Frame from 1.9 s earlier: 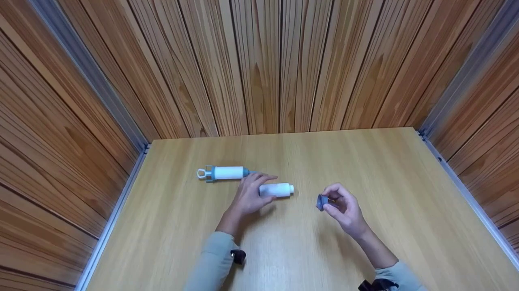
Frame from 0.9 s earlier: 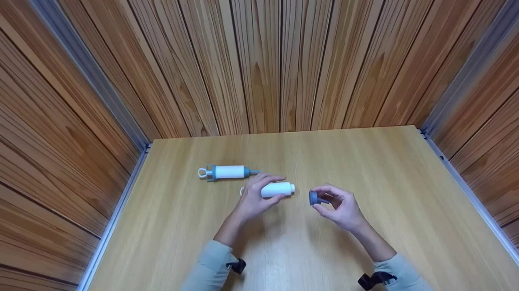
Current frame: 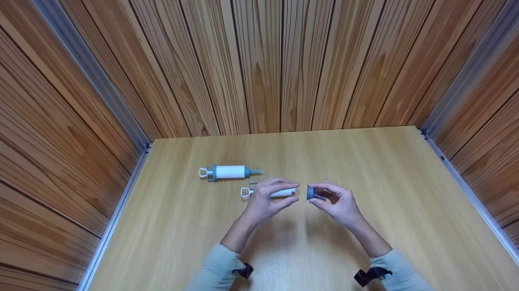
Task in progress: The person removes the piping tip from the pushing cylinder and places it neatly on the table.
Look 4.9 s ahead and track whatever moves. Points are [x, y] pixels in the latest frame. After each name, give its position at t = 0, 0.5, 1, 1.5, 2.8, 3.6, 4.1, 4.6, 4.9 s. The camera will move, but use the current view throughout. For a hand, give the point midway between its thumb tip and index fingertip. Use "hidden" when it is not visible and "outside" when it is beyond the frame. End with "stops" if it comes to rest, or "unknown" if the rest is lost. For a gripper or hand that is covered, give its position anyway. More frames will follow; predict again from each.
gray piping tip: [319, 197] [315, 197] [313, 199] [312, 198] [304, 193] [303, 195] [294, 196] stops
gray coupler ring: [311, 192] [307, 193] [304, 194] [303, 194] [296, 191] [298, 194] [300, 195] [300, 195] [297, 192]

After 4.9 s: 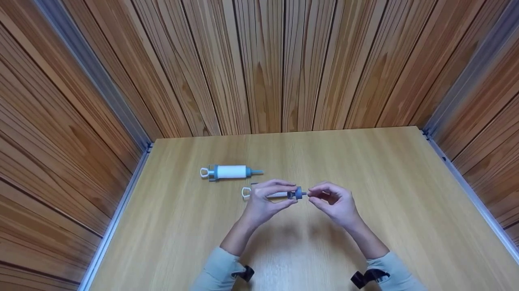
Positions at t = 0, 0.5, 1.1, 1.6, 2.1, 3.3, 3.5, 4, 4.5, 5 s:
gray piping tip: [294, 194] [297, 195] [298, 195] [298, 195] [299, 194] [316, 191] [319, 190] [326, 186] [331, 179] [332, 175]
gray coupler ring: [298, 192] [303, 194] [306, 194] [307, 193] [311, 194] [334, 194] [339, 192] [351, 189] [356, 185] [361, 178]
left hand: [300, 194] [304, 195] [304, 196] [302, 196] [301, 195] [318, 191] [321, 189] [329, 186] [334, 179] [334, 174]
right hand: [314, 197] [311, 193] [311, 195] [312, 194] [317, 195] [339, 195] [345, 194] [356, 190] [361, 186] [367, 179]

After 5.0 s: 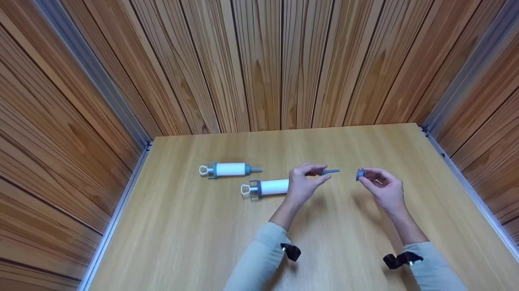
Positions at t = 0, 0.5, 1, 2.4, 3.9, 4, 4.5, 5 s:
gray piping tip: [330, 171] [334, 171] [334, 174] [330, 183] stops
left hand: [332, 171] [336, 171] [337, 174] [332, 183] stops

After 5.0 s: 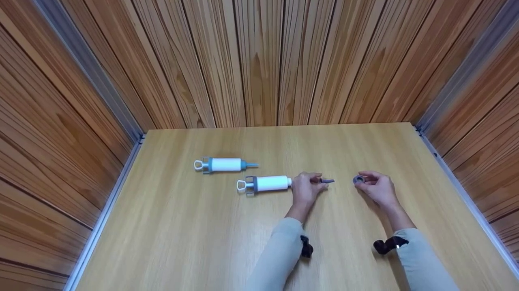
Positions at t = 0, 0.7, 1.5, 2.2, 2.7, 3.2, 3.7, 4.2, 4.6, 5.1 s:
left hand: [328, 180] [330, 172] [314, 158] [294, 151] [275, 146] [259, 146] [247, 149] [239, 156] [234, 162] [232, 166]
right hand: [362, 179] [362, 179] [361, 178] [361, 175] [359, 172] [353, 170] [347, 169] [341, 167] [337, 166] [335, 166]

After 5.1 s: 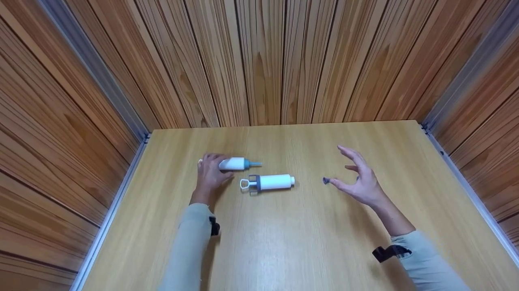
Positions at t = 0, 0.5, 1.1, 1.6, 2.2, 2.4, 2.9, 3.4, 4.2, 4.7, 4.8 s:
white and blue piping syringe: [230, 164] [229, 166] [229, 165] [226, 163] [224, 162] [224, 161] [229, 163] [235, 165] [250, 165] [256, 171] [257, 172]
left hand: [236, 165] [233, 167] [233, 166] [230, 164] [228, 163] [229, 162] [231, 164] [237, 165] [252, 167] [260, 173] [263, 174]
right hand: [338, 165] [338, 168] [337, 171] [335, 173] [333, 177] [331, 178] [327, 177] [324, 178] [322, 174] [318, 178] [317, 179]

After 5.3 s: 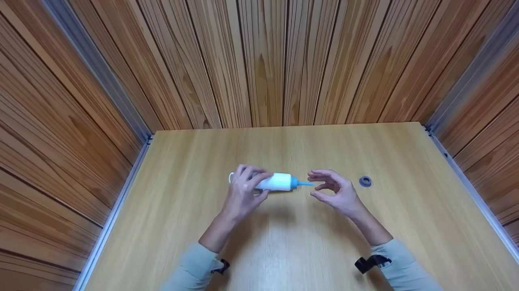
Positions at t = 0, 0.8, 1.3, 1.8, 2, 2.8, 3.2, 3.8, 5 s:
white and blue piping syringe: [272, 181] [285, 185] [289, 188] [288, 191] stops
left hand: [275, 182] [288, 186] [293, 190] [293, 194] [293, 195] stops

